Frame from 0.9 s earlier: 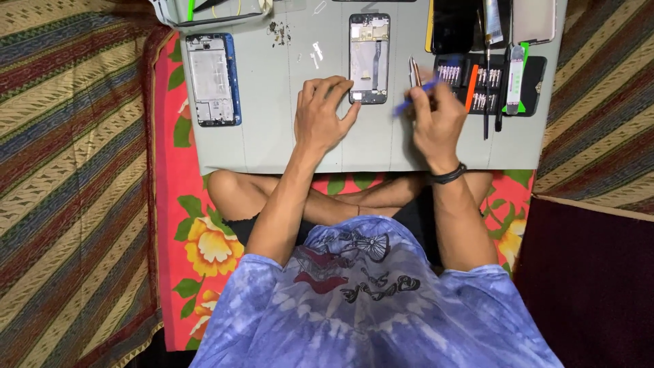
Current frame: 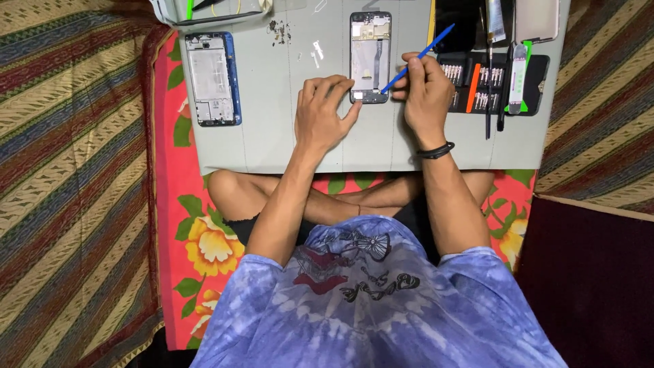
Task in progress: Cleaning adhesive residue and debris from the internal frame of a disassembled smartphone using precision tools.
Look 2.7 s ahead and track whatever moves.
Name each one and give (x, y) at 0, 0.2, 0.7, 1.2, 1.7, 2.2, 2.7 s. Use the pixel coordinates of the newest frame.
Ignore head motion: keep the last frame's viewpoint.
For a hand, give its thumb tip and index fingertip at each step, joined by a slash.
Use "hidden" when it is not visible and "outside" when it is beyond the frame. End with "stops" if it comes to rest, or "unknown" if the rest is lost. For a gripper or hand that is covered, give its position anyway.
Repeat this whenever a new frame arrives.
blue plastic spudger: (417, 59) (410, 52) (395, 45) (387, 45) (382, 47) stops
right hand: (412, 60)/(402, 58) (407, 53)/(396, 56) (389, 60)/(391, 46) (384, 61)/(382, 53) (381, 64)/(379, 55) (382, 64)/(379, 58) (379, 64)/(375, 60)

